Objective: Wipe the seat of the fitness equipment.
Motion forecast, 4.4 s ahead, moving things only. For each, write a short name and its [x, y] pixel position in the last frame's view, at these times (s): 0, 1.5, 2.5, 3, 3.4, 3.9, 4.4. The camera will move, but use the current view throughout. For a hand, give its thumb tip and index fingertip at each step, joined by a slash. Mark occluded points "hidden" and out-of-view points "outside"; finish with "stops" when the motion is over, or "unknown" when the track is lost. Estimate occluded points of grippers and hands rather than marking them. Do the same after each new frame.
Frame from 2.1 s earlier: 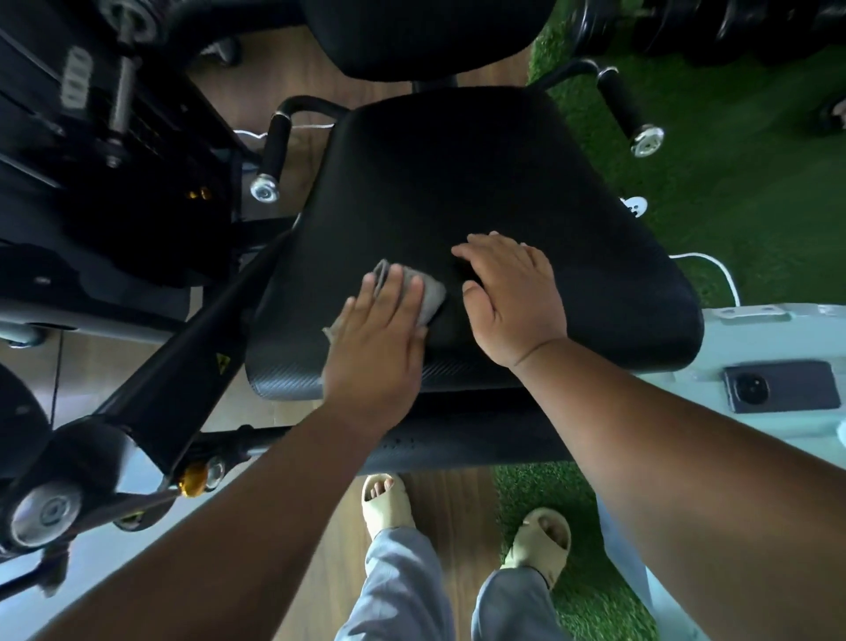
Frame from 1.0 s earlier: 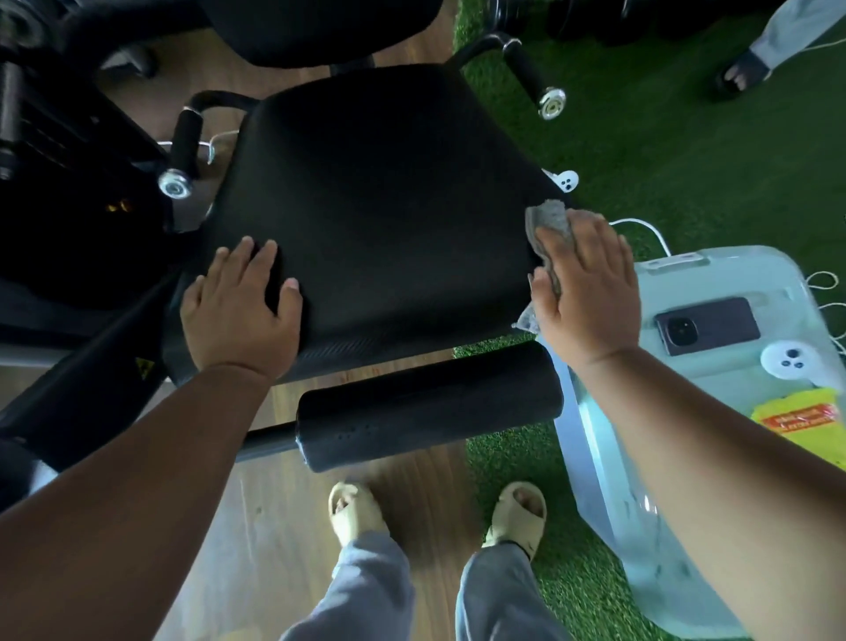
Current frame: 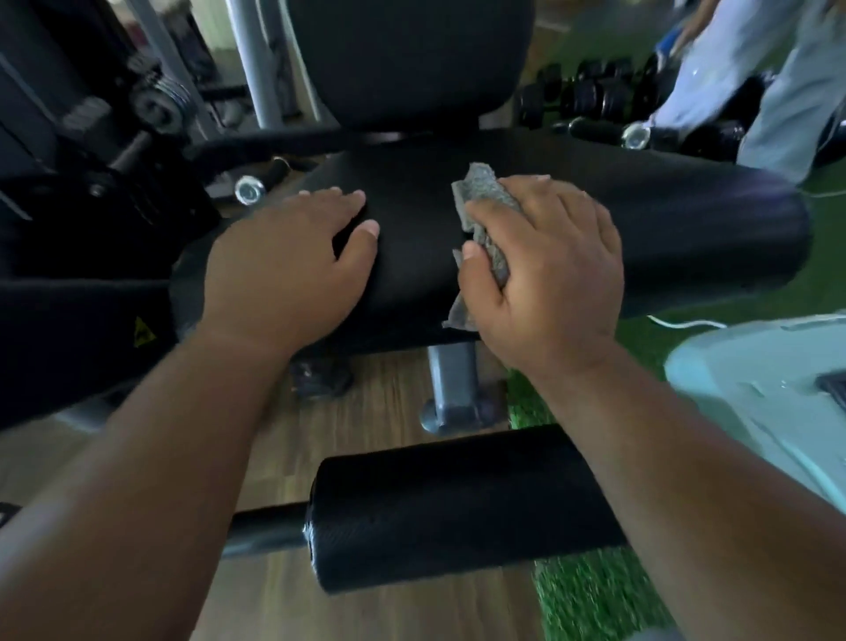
gray cleaning cloth: [484, 238] [677, 238] [298, 250] [408, 244] [267, 273] [536, 293] [559, 244]
left hand: [364, 215]/[359, 185] [351, 207]/[361, 190] [266, 233]/[311, 203] [427, 257]/[400, 221] [285, 269]/[268, 238] [622, 96]/[620, 164] [354, 213]/[335, 216]
right hand: [473, 239]/[477, 207] [670, 247]/[680, 209] [282, 335]/[287, 243] [531, 206]/[526, 206] [534, 213]/[532, 204] [621, 190]/[605, 148] [582, 208]/[558, 193]

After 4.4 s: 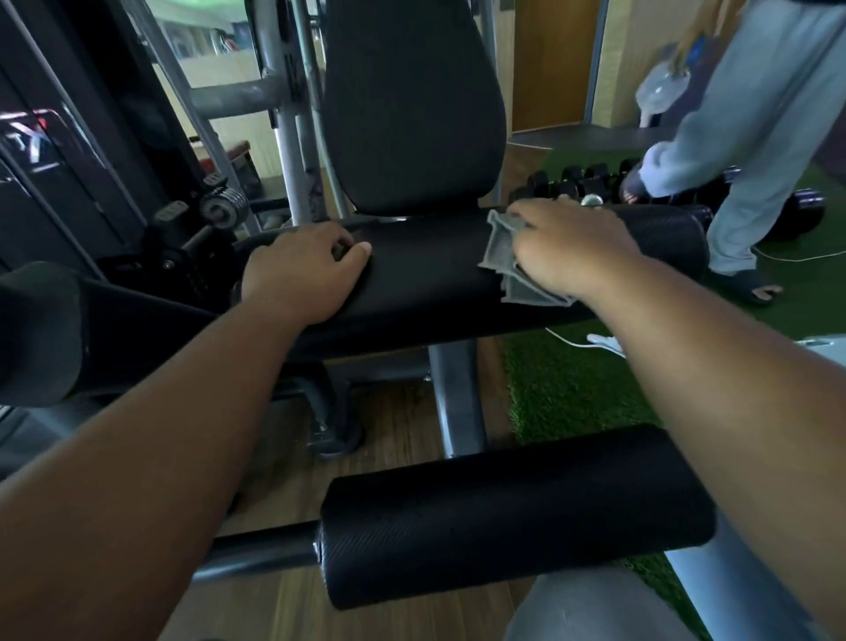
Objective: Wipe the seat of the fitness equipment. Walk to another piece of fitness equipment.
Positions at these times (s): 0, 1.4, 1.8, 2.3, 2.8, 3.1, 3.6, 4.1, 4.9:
gray cleaning cloth: [518, 262] [430, 232] [490, 222] [454, 219] [467, 211] [462, 219] [432, 211] [439, 232] hidden
left hand: [366, 242]/[353, 251] [366, 241]/[351, 243] [368, 244]/[355, 242] [394, 229]/[365, 224] [398, 233]/[367, 222] [397, 233]/[367, 222] [396, 230]/[366, 221] [375, 217]/[372, 218] unknown
right hand: [527, 231]/[514, 228] [427, 228]/[425, 220] [465, 225]/[475, 217] [458, 221]/[446, 212] [459, 228]/[454, 212] [488, 236]/[454, 218] [440, 227]/[420, 209] [447, 221]/[409, 219] unknown

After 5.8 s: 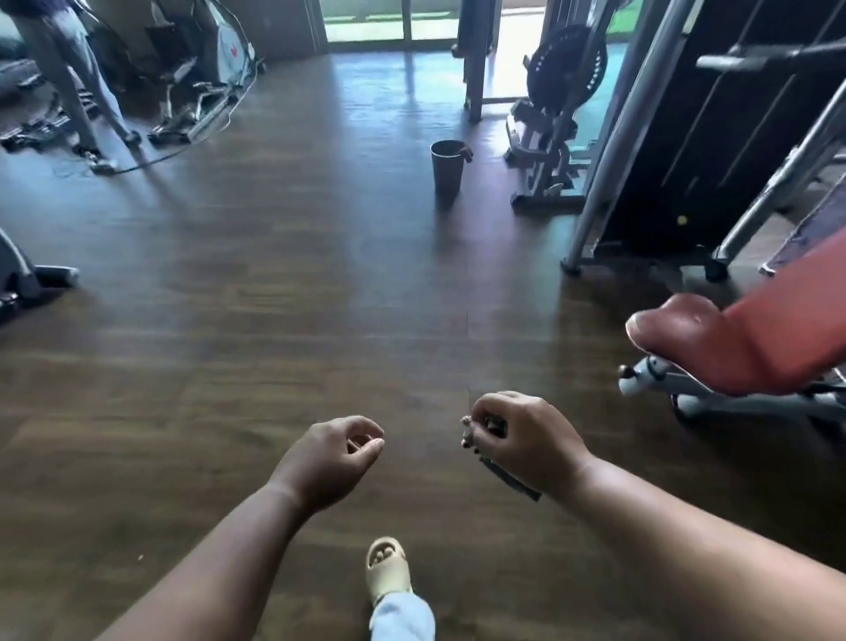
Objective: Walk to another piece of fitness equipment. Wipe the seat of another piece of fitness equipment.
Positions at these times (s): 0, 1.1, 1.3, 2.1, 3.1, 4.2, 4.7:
gray cleaning cloth: [494, 443] [435, 112] [426, 93] [428, 32] [462, 8] [508, 0] [545, 2]
left hand: [378, 432]/[380, 432] [394, 112]/[394, 114] [386, 89]/[387, 92] [397, 31]/[398, 32] [450, 3]/[451, 6] outside outside
right hand: [470, 415]/[474, 414] [425, 107]/[427, 109] [417, 86]/[419, 89] [421, 25]/[422, 28] [460, 0]/[465, 1] outside outside/[548, 3]

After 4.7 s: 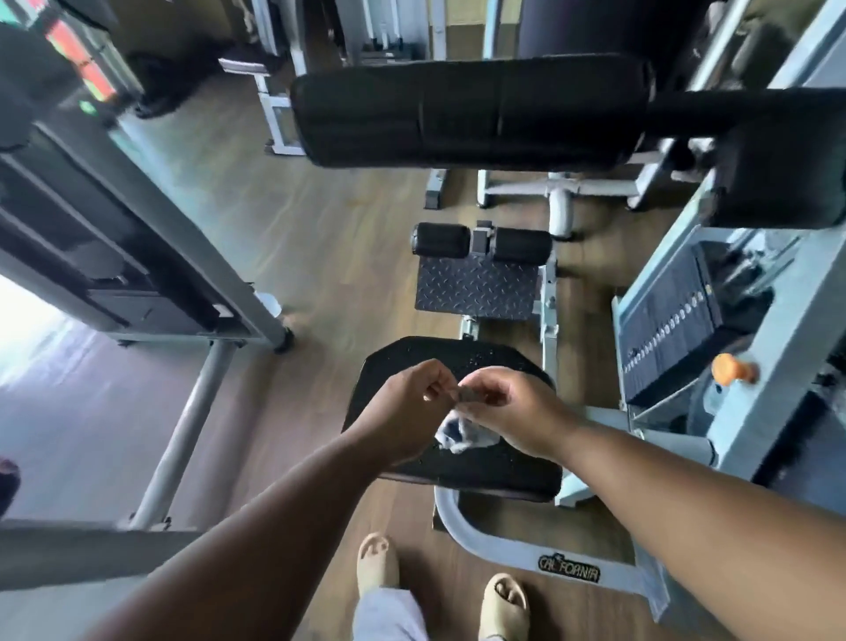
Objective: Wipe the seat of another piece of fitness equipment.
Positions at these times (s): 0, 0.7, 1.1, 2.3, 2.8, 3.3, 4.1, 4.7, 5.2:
gray cleaning cloth: [465, 423] [448, 359] [448, 337] [506, 443] [481, 430] [484, 415] [513, 373] [478, 357] [466, 356]
left hand: [447, 395]/[455, 398] [428, 329]/[433, 322] [416, 314]/[421, 312] [402, 398]/[400, 385] [403, 398]/[391, 372] stops
right hand: [451, 407]/[457, 403] [492, 389]/[503, 378] [497, 352]/[499, 350] [491, 451]/[508, 418] [460, 447]/[460, 415] [475, 430]/[472, 402] [495, 369]/[502, 350] [451, 365]/[455, 343] [446, 360]/[451, 339]

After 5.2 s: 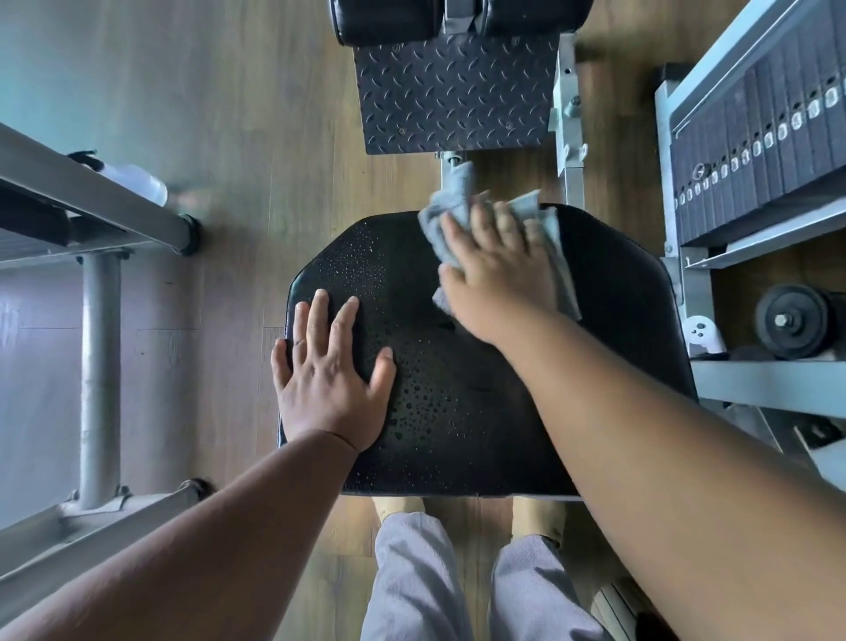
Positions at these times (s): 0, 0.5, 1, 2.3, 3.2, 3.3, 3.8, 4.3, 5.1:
gray cleaning cloth: [486, 241] [490, 241] [503, 256] [362, 307] [374, 332] [379, 334] [465, 298] [349, 332] [430, 414]
left hand: [384, 349]/[350, 299] [384, 347]/[350, 298] [387, 347]/[349, 293] [323, 369]/[281, 314] [312, 375]/[283, 315] [352, 348]/[327, 303] [503, 275]/[504, 230] [344, 298]/[315, 248] [425, 400]/[399, 340]
right hand: [449, 257]/[451, 208] [439, 263]/[444, 215] [482, 273]/[480, 227] [369, 331]/[335, 298] [511, 294]/[512, 250] [506, 298]/[509, 253] [525, 293]/[516, 252] [525, 294]/[513, 249] [564, 367]/[551, 317]

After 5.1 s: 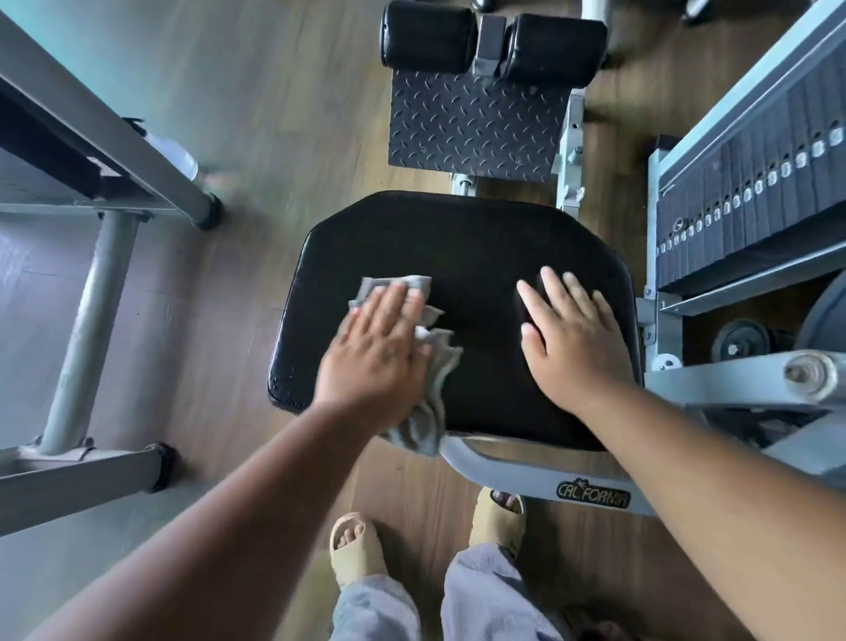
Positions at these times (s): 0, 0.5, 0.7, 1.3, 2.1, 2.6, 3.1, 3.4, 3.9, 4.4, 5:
gray cleaning cloth: [412, 357] [408, 361] [477, 375] [359, 367] [519, 371] [533, 394] [580, 409] [569, 356] [584, 364] [552, 356] [511, 348]
left hand: [410, 340]/[396, 289] [425, 341]/[415, 287] [499, 366]/[495, 310] [379, 367]/[363, 320] [562, 403]/[548, 355] [424, 345]/[413, 308] [408, 347]/[403, 310] [408, 349]/[402, 311] [406, 350]/[401, 310] [403, 351]/[401, 311] [402, 357]/[403, 320]
right hand: [534, 333]/[529, 295] [540, 356]/[542, 312] [546, 359]/[543, 314] [546, 357]/[543, 312] [592, 358]/[559, 328] [518, 380]/[531, 340] [588, 407]/[581, 372] [578, 307]/[579, 279] [584, 326]/[575, 289] [546, 310]/[535, 274] [509, 305]/[511, 269]

